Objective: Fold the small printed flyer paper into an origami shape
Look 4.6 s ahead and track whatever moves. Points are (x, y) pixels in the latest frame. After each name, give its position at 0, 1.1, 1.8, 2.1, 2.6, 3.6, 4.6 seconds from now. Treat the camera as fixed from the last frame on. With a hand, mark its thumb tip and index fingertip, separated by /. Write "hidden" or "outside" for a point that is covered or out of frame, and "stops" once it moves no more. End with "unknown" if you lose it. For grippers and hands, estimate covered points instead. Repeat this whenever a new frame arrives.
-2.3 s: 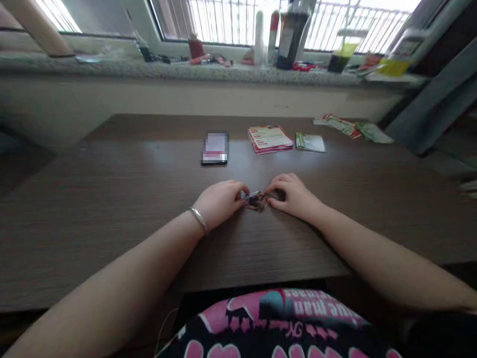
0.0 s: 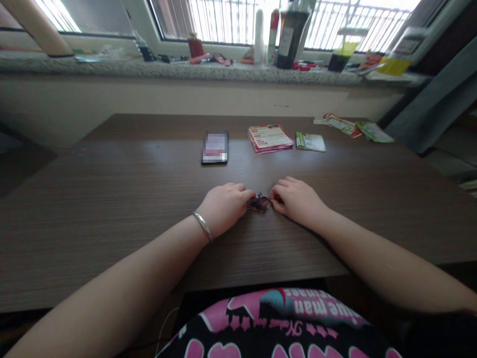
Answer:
left hand: (245, 203)/(250, 202) (241, 203)/(240, 204) (252, 205)/(248, 205) (248, 203)/(243, 205) (247, 196)/(251, 199) (252, 200)/(250, 200) (252, 207)/(257, 209)

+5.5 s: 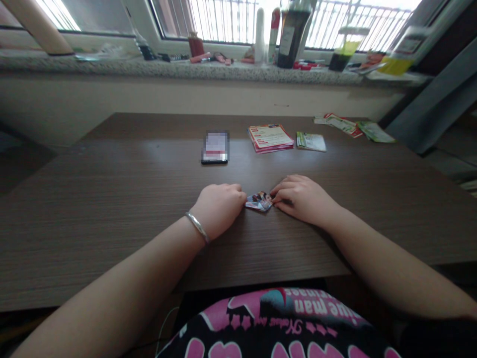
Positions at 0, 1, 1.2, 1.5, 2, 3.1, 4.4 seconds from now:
small folded printed flyer paper: (260, 202) (259, 201) (260, 202) (261, 202) (264, 188) (259, 203) (262, 191)
left hand: (242, 202)/(238, 208) (240, 208)/(250, 184) (248, 205)/(254, 198) (251, 203)/(256, 196) (262, 205)/(258, 174) (264, 187)/(260, 195) (260, 193)/(256, 203)
right hand: (275, 204)/(273, 204) (275, 205)/(276, 203) (274, 206)/(275, 202) (272, 202)/(273, 201) (273, 194)/(277, 195) (265, 202)/(266, 208) (266, 201)/(269, 203)

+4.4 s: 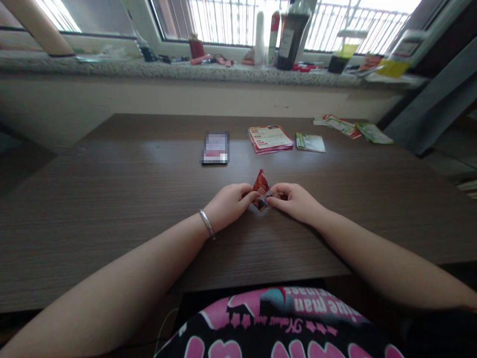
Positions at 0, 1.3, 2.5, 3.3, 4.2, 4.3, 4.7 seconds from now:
left hand: (260, 193)/(255, 203) (262, 218)/(272, 205) (259, 220)/(271, 205) (260, 220)/(270, 203) (255, 221)/(268, 206) (255, 219)/(267, 207) (255, 206)/(254, 186)
right hand: (266, 201)/(268, 203) (270, 196)/(270, 184) (257, 186)/(263, 167) (257, 170)/(262, 159) (263, 195)/(266, 174) (263, 195)/(265, 175) (264, 198)/(261, 183)

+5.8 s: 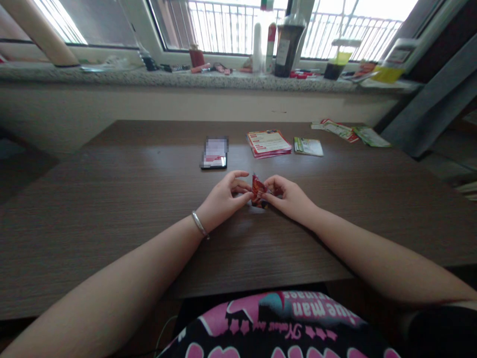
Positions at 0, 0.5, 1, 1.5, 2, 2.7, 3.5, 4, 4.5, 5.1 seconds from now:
small folded printed flyer paper: (258, 192) (255, 198) (260, 190) (260, 189) (256, 194) (254, 189) (256, 192) (258, 193) (265, 204) (264, 202)
left hand: (255, 196)/(250, 178) (258, 193)/(255, 195) (255, 190)/(258, 188) (255, 191)/(260, 187) (256, 190)/(253, 192) (259, 197)/(256, 186) (257, 200)/(261, 185) (258, 195)/(252, 192) (264, 204)/(264, 205) (264, 211)/(261, 210)
right hand: (261, 196)/(262, 191) (257, 205)/(257, 204) (264, 195)/(267, 193) (266, 193)/(268, 192) (262, 198)/(264, 194) (260, 204)/(259, 192) (263, 198)/(265, 194) (261, 193)/(268, 190) (258, 191)/(264, 191) (265, 182)/(272, 189)

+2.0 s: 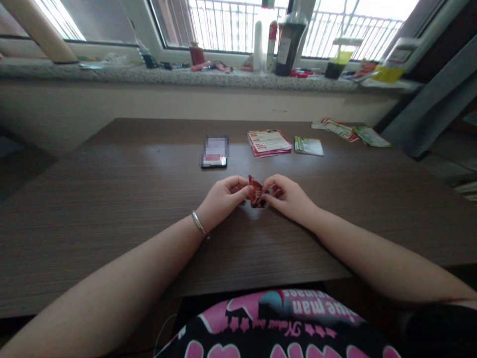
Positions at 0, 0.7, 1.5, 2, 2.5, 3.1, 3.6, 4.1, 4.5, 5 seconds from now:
small folded printed flyer paper: (256, 193) (254, 188) (256, 191) (258, 192) (264, 204) (264, 202) (257, 188) stops
left hand: (256, 189)/(253, 191) (259, 196)/(256, 185) (257, 199)/(261, 184) (258, 194)/(252, 191) (264, 203)/(264, 204) (264, 210)/(260, 210) (259, 200)/(256, 190) (253, 190)/(250, 179) (257, 192)/(255, 190) (258, 193)/(260, 192)
right hand: (262, 197)/(264, 193) (260, 203)/(259, 191) (263, 197)/(265, 193) (261, 192)/(268, 189) (259, 190)/(264, 191) (265, 181)/(272, 188) (259, 191)/(263, 187) (258, 194)/(261, 190) (260, 195)/(259, 192) (261, 194)/(261, 184)

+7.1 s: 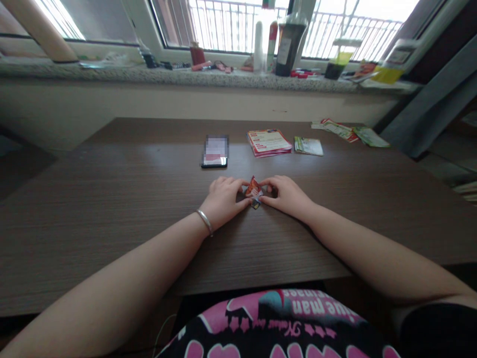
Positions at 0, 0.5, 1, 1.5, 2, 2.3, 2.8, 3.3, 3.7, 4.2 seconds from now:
left hand: (253, 200)/(250, 189) (251, 198)/(248, 195) (252, 198)/(248, 186) (252, 197)/(249, 189) (251, 197)/(249, 192) (251, 197)/(251, 196) (248, 198)/(253, 200) (248, 199)/(251, 201) (242, 201)/(248, 203) (247, 203)/(251, 203)
right hand: (260, 199)/(257, 188) (262, 197)/(259, 189) (259, 198)/(257, 185) (260, 197)/(257, 183) (260, 196)/(261, 193) (261, 196)/(257, 196) (264, 196)/(255, 198) (263, 198)/(257, 200) (269, 197)/(261, 200) (263, 203)/(260, 198)

